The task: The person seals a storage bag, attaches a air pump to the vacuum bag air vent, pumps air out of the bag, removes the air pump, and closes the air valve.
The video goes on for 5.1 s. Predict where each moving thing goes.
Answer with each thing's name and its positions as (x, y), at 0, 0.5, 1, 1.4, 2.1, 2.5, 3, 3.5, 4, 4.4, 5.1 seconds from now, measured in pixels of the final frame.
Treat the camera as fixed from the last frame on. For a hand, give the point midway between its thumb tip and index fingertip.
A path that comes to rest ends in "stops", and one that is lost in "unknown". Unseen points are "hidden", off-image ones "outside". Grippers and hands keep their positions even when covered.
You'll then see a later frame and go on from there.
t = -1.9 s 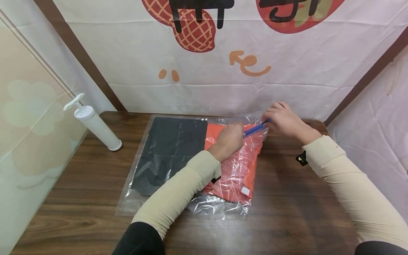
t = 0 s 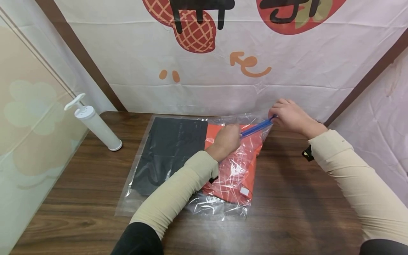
right hand: (264, 120) (265, 118) (266, 117) (268, 115) (269, 114) (272, 114) (274, 113) (277, 112) (275, 113) (279, 113) (273, 114)

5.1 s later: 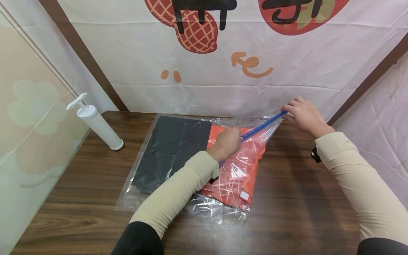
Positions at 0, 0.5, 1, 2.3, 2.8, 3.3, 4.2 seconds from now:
clear vacuum storage bag with clothes: (199, 164) (199, 164) (201, 165) (216, 166) (216, 166) (216, 166) (214, 162)
left hand: (231, 139) (233, 143) (238, 145) (166, 160) stops
right hand: (274, 115) (275, 109) (258, 135) (280, 150) (283, 155) (255, 174) (252, 171)

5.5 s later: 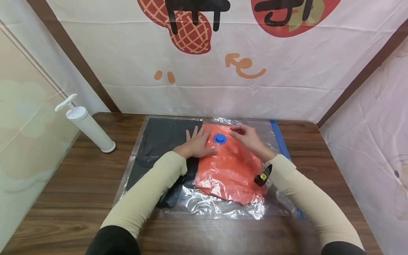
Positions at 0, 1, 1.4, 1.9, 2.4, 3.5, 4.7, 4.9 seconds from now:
right hand: (222, 131) (210, 136) stops

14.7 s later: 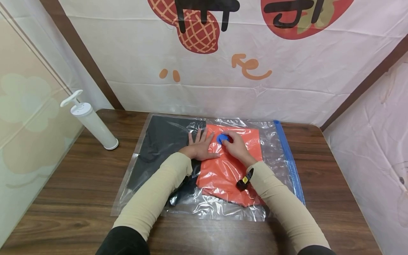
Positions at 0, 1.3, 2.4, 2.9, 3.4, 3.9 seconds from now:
blue valve cap: (223, 139) (223, 138) (230, 130) (244, 127) (273, 122) (296, 123)
right hand: (214, 136) (213, 137) (219, 130) (234, 126) (262, 121) (286, 122)

